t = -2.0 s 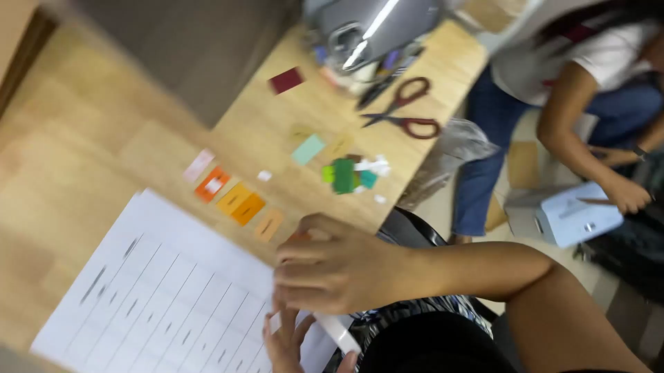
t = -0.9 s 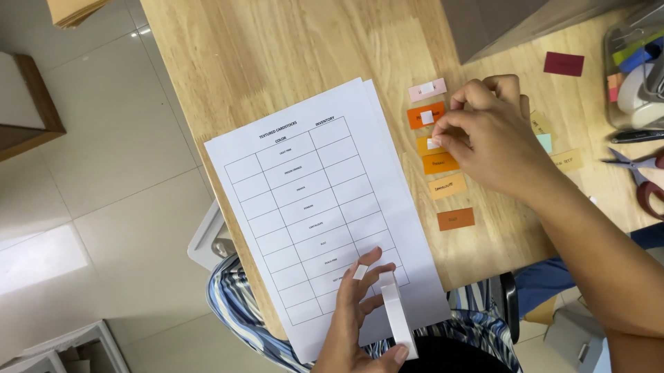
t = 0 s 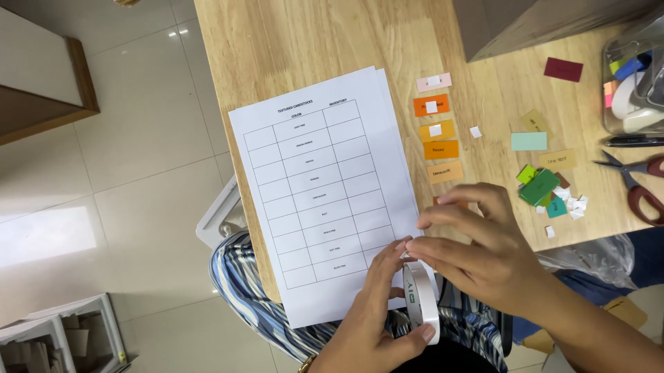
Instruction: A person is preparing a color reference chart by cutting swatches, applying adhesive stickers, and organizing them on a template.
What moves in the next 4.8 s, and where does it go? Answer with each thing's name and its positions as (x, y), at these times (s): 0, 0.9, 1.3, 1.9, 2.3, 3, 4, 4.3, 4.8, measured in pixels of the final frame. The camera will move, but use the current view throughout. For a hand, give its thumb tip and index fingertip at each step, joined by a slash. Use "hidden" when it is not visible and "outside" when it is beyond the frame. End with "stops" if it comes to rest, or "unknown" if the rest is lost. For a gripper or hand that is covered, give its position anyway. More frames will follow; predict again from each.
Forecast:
white tape roll: (420, 300) (401, 299) (432, 317) (466, 314) (497, 309) (532, 342) (520, 317) (527, 336) (522, 333)
red-handled scissors: (633, 178) (633, 178) (633, 178) (635, 190) (656, 231) (566, 304) (557, 297) (558, 311) (548, 294)
small white tape square: (405, 247) (438, 155) (443, 160) stops
small white tape square: hidden hidden hidden hidden hidden hidden (513, 264) (528, 284) (521, 276)
left hand: (431, 327)/(410, 241) (406, 322)/(393, 247) (442, 354)/(435, 281) (466, 316)/(458, 268) (511, 344)/(510, 268) outside/(566, 300) (521, 340)/(516, 258) (530, 363)/(531, 277) (522, 354)/(525, 268)
right hand: (412, 248)/(409, 239) (440, 154)/(459, 158) (482, 170)/(507, 160) (653, 216)/outside (642, 255)/(663, 224) (561, 336)/(595, 323) (553, 342)/(567, 309) (556, 357)/(590, 320) (559, 329)/(559, 292)

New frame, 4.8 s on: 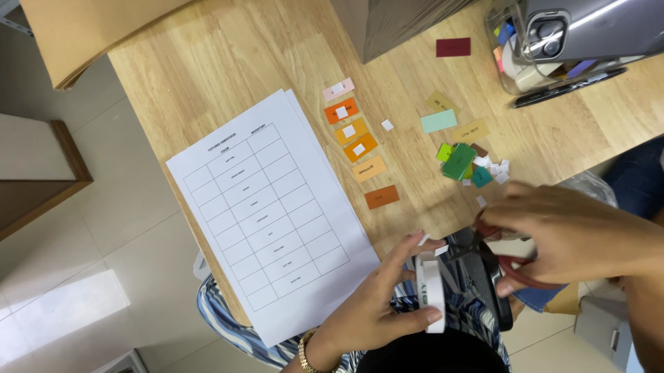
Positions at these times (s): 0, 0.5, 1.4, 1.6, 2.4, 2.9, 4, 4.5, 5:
white tape roll: (431, 292) (420, 286) (308, 300) (301, 303) (298, 343) (349, 339) (309, 272) (376, 157) (424, 76)
red-handled scissors: (490, 250) (573, 137) (558, 137) stops
rust brown swatch: (382, 197) (382, 197) (382, 197) (382, 197) (382, 197) (382, 197) (375, 223) (394, 215) (394, 213)
small white tape square: (441, 250) (407, 219) (386, 175) (377, 172) (369, 170) stops
small white tape square: (423, 239) (384, 223) (233, 263) (226, 269) (282, 300) (318, 320) hidden (394, 217) (395, 214)
left hand: (436, 311)/(424, 231) (427, 306)/(384, 215) (311, 324)/(270, 253) (301, 324)/(258, 263) (300, 367)/(258, 307) (373, 357)/(329, 294) (319, 286)/(265, 231) (468, 71)/(444, 43) (333, 84)/(334, 74)
right hand: (506, 282)/(500, 246) (567, 151)/(579, 124) (389, 175)/(393, 174) (377, 169)/(381, 169) (345, 220)/(348, 210) (358, 295)/(360, 293) (387, 226)/(377, 212) (400, 242)/(397, 215) (401, 237)/(400, 210)

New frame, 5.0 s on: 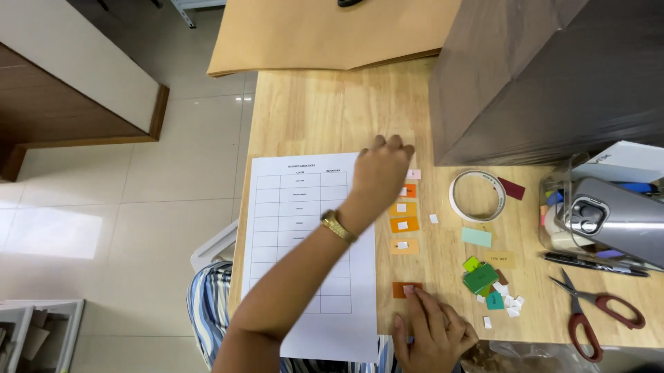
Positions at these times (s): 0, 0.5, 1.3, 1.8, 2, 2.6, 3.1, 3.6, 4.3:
light pink swatch: (413, 174) (408, 172) (406, 163) (350, 174) (272, 212) (267, 340) (305, 322) (299, 319) (301, 315)
left hand: (401, 169)/(405, 163) (399, 174)/(394, 167) (410, 169)/(409, 162) (355, 189)/(356, 169) (286, 222)/(278, 217) (270, 349)/(258, 311) (298, 337)/(283, 298) (296, 336)/(284, 294) (301, 331)/(284, 286)

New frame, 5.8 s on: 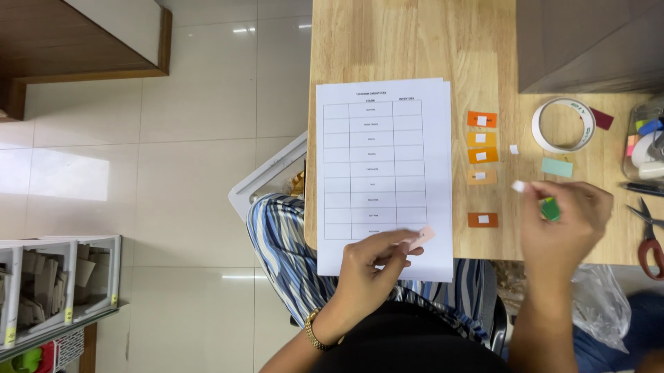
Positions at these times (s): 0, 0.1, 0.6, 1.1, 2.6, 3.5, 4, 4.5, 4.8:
light pink swatch: (420, 237) (418, 236) (418, 225) (410, 226) (328, 106) (339, 108) stops
white tape backing scrap: (518, 186) (536, 184) stops
left hand: (405, 247)/(419, 239) (400, 247)/(416, 239) (409, 234)/(392, 217) (392, 234)/(382, 189) (330, 139)/(322, 110) (327, 135)/(328, 107) (327, 138)/(314, 107) (261, 233)/(241, 214) (268, 224)/(245, 201)
right hand: (527, 183)/(534, 183) (547, 189)/(540, 181) (421, 234)/(420, 217) (425, 235)/(421, 215) (332, 110)/(332, 108) (365, 123)/(358, 111) (493, 130)/(497, 112) (496, 119)/(500, 117) (501, 119)/(503, 117)

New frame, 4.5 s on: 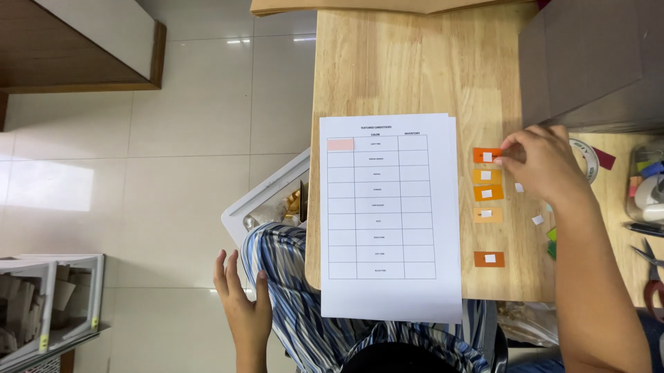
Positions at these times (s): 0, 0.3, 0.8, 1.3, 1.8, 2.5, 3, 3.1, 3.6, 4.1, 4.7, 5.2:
bright orange swatch: (487, 155) (488, 156) (488, 153) (489, 152) (490, 147) (503, 149) (507, 152) (510, 150) (497, 200) (476, 286) (437, 284) (467, 278)
left hand: (259, 274)/(238, 253) (267, 266)/(243, 242) (294, 264)/(276, 238) (289, 269)/(271, 243) (285, 277)/(265, 249) (289, 275)/(272, 249) (290, 272)/(272, 244) (288, 273)/(269, 247) (397, 286)/(376, 236) (471, 288)/(464, 277) (440, 296)/(443, 299) (469, 294)/(479, 282)
right hand: (500, 157)/(503, 154) (505, 157)/(508, 155) (491, 156)/(492, 142) (494, 155)/(497, 155) (497, 152)/(499, 148) (520, 161)/(500, 128) (507, 162)/(513, 154) (508, 157)/(518, 146) unknown

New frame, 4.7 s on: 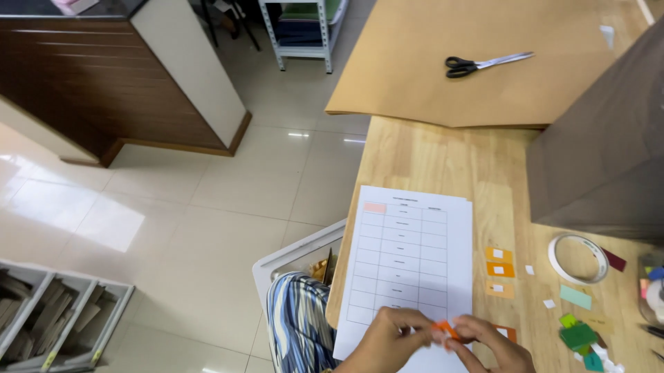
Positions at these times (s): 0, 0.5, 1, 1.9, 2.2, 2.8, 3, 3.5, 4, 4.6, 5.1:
bright orange swatch: (445, 331) (467, 310) (466, 321) (458, 317) (456, 316) (445, 308) (458, 308) (462, 316) (405, 233) (371, 214) (370, 213)
white tape backing scrap: hidden hidden hidden hidden hidden (613, 315) (589, 310) (589, 310) hidden hidden hidden
left hand: (446, 336)/(448, 340) (469, 326)/(479, 320) (471, 337)/(473, 328) (460, 332)/(459, 326) (458, 330)/(458, 330) (436, 316)/(440, 330) (450, 311)/(455, 336) (448, 309)/(456, 344) (352, 235)/(359, 222) (359, 227)/(361, 214) (358, 226)/(360, 214)
right hand: (453, 343)/(450, 324) (474, 319)/(471, 308) (483, 329)/(474, 318) (476, 324)/(467, 315) (470, 323)/(468, 324) (632, 330)/(626, 324) (613, 332)/(605, 319) (467, 329)/(467, 315) (407, 244)/(402, 232) (374, 220)/(370, 213) (375, 219)/(370, 213)

